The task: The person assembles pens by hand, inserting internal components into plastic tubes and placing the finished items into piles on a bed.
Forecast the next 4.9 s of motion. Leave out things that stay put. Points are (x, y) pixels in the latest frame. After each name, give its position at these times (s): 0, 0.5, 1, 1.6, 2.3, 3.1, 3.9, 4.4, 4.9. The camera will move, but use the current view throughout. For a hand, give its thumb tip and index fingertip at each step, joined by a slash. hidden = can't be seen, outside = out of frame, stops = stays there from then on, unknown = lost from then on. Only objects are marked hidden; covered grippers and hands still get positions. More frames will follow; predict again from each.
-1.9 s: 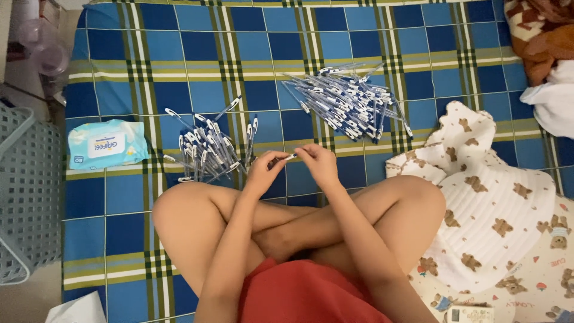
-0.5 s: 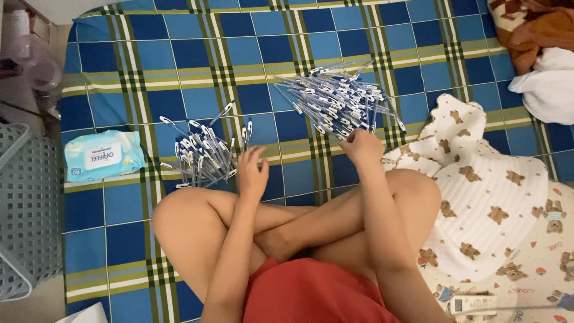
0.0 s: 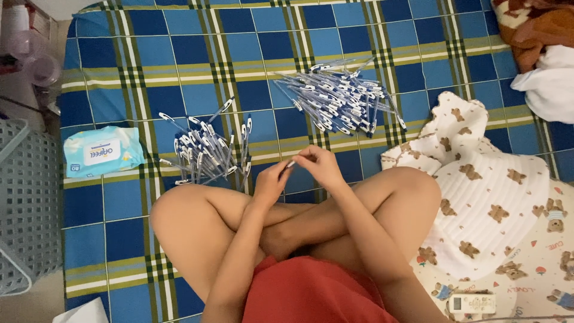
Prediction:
clear pen with white clip: (285, 168) (288, 166) (279, 156) (272, 147) (253, 162) (256, 162) (262, 167) (268, 169) (270, 169)
thin blue ink refill: hidden (303, 149) (299, 153) (295, 151) (290, 147) (290, 154) (284, 160) (291, 161) (285, 159)
left hand: (291, 168)/(294, 162) (292, 166)/(291, 162) (282, 154)/(285, 153) (273, 143)/(278, 145) (247, 150)/(251, 139) (259, 162)/(265, 155) (267, 167)/(272, 160) (274, 169)/(278, 163) (277, 170)/(279, 163)
right hand: (295, 155)/(295, 156) (312, 142)/(304, 136) (308, 147)/(299, 146) (300, 149)/(295, 146) (303, 148)/(300, 144) (304, 149)/(300, 146) (295, 151)/(287, 148) (294, 147)/(288, 141) (292, 151)/(286, 144)

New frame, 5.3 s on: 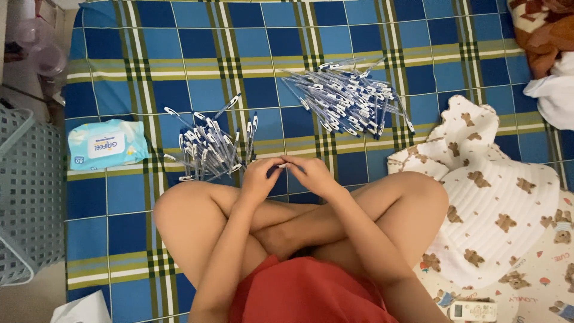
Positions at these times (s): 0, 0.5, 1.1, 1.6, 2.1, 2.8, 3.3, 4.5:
clear pen with white clip: (276, 167) (241, 149) hidden hidden hidden hidden hidden hidden
clear pen with white clip: hidden (325, 125) (298, 139) (280, 159) (277, 158) (281, 141) (268, 139) (265, 161)
thin blue ink refill: hidden hidden hidden hidden (307, 143) (302, 150) (301, 140) (297, 149)
left hand: (283, 166)/(285, 160) (245, 150)/(238, 137) (274, 157)/(272, 142) (283, 162)/(285, 158) (277, 161)/(282, 155) (278, 142)/(286, 138) (268, 141)/(272, 137) (268, 161)/(271, 155)
right hand: (288, 163)/(281, 157) (327, 136)/(333, 130) (317, 142)/(317, 137) (300, 148)/(295, 148) (328, 133)/(323, 131) (305, 139)/(290, 146) (319, 138)/(309, 143) (316, 137)/(309, 148)

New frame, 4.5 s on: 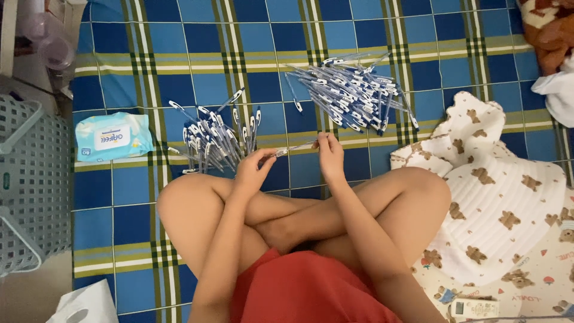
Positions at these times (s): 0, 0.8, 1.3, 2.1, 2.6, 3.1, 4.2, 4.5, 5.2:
clear pen with white clip: (271, 157) (275, 158) (278, 161) (239, 144) hidden hidden hidden hidden hidden
clear pen with white clip: hidden hidden hidden (330, 113) (326, 119) (287, 158) (281, 144) (275, 141) (266, 152)
left hand: (274, 157)/(277, 151) (277, 159)/(279, 153) (280, 160)/(283, 154) (240, 146)/(236, 136) (267, 152)/(266, 142) (289, 162)/(288, 158) (281, 140)/(283, 141) (277, 138)/(277, 142) (265, 148)/(271, 150)
right hand: (322, 133)/(315, 145) (302, 148)/(292, 146) (303, 141)/(295, 136) (332, 123)/(335, 119) (332, 132)/(338, 135) (298, 144)/(297, 144) (302, 135)/(292, 144) (303, 138)/(299, 137) (308, 140)/(306, 134)

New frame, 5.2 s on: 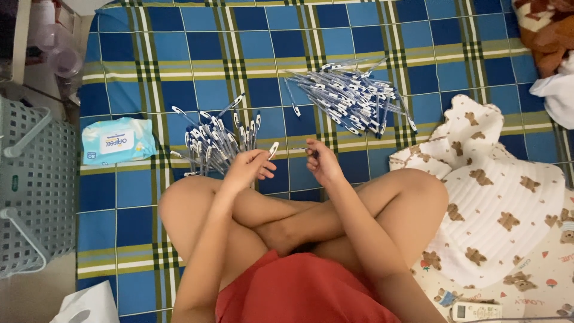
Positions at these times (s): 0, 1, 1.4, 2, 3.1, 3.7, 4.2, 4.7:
clear pen with white clip: (267, 157) (271, 166) (273, 167) (275, 165) (279, 166) (256, 154) (243, 147) hidden
clear pen with white clip: hidden hidden hidden hidden hidden hidden (345, 129) (295, 152)
left hand: (266, 153)/(273, 155) (275, 166)/(275, 162) (278, 168)/(278, 162) (279, 165)/(281, 159) (283, 168)/(284, 164) (260, 155)/(260, 152) (251, 148)/(243, 138) (294, 167)/(294, 149)
right hand: (309, 145)/(307, 140) (315, 146)/(308, 139) (300, 152)/(296, 140) (303, 148)/(296, 144) (294, 151)/(295, 149) (307, 128)/(314, 138) (355, 136)/(358, 135) (303, 157)/(305, 148)

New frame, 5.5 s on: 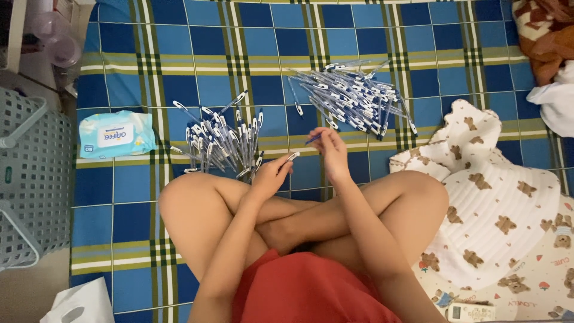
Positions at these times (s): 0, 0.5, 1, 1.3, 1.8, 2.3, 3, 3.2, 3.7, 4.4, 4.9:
clear pen with white clip: (287, 161) (284, 141) (281, 140) (273, 142) (272, 147) (272, 141) (269, 156) (270, 156) (273, 154) (276, 157) (279, 159)
thin blue ink refill: (309, 142) (305, 148) (304, 141) (302, 139) (304, 141) (305, 141) (314, 139) (312, 139) (310, 140) (295, 148) (297, 148)
left hand: (291, 162)/(294, 157) (284, 141)/(291, 136) (278, 138)/(290, 134) (275, 145)/(280, 134) (274, 149)/(277, 143) (275, 141)/(277, 138) (266, 145)/(270, 143) (269, 145)/(266, 142) (284, 156)/(278, 151) (283, 159)/(280, 154) (285, 161)/(283, 157)
right hand: (325, 130)/(314, 130) (310, 137)/(298, 144) (314, 135)/(307, 137) (315, 134)/(309, 133) (320, 133)/(312, 135) (322, 133)/(316, 137) (325, 132)/(322, 134) (324, 133)/(321, 135) (332, 129)/(323, 133) (305, 146)/(292, 139) (305, 139)/(297, 134)

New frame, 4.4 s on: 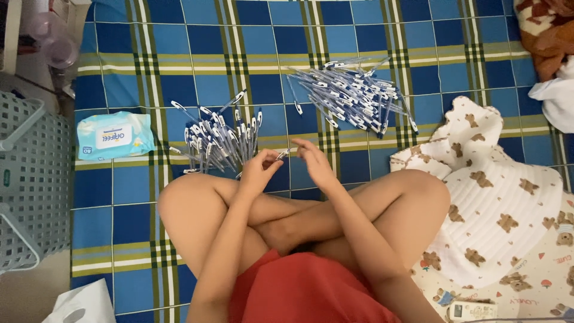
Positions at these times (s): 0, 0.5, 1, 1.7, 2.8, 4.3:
left hand: (281, 161)/(279, 156) (284, 163)/(282, 159) (282, 166)/(282, 161) (282, 166)/(282, 161) (284, 158)/(282, 140) (280, 140)/(288, 139)
right hand: (304, 148)/(290, 141) (303, 141)/(296, 136) (293, 147)/(297, 157) (283, 157)/(284, 158) (301, 150)/(302, 146) (302, 137)/(293, 141)

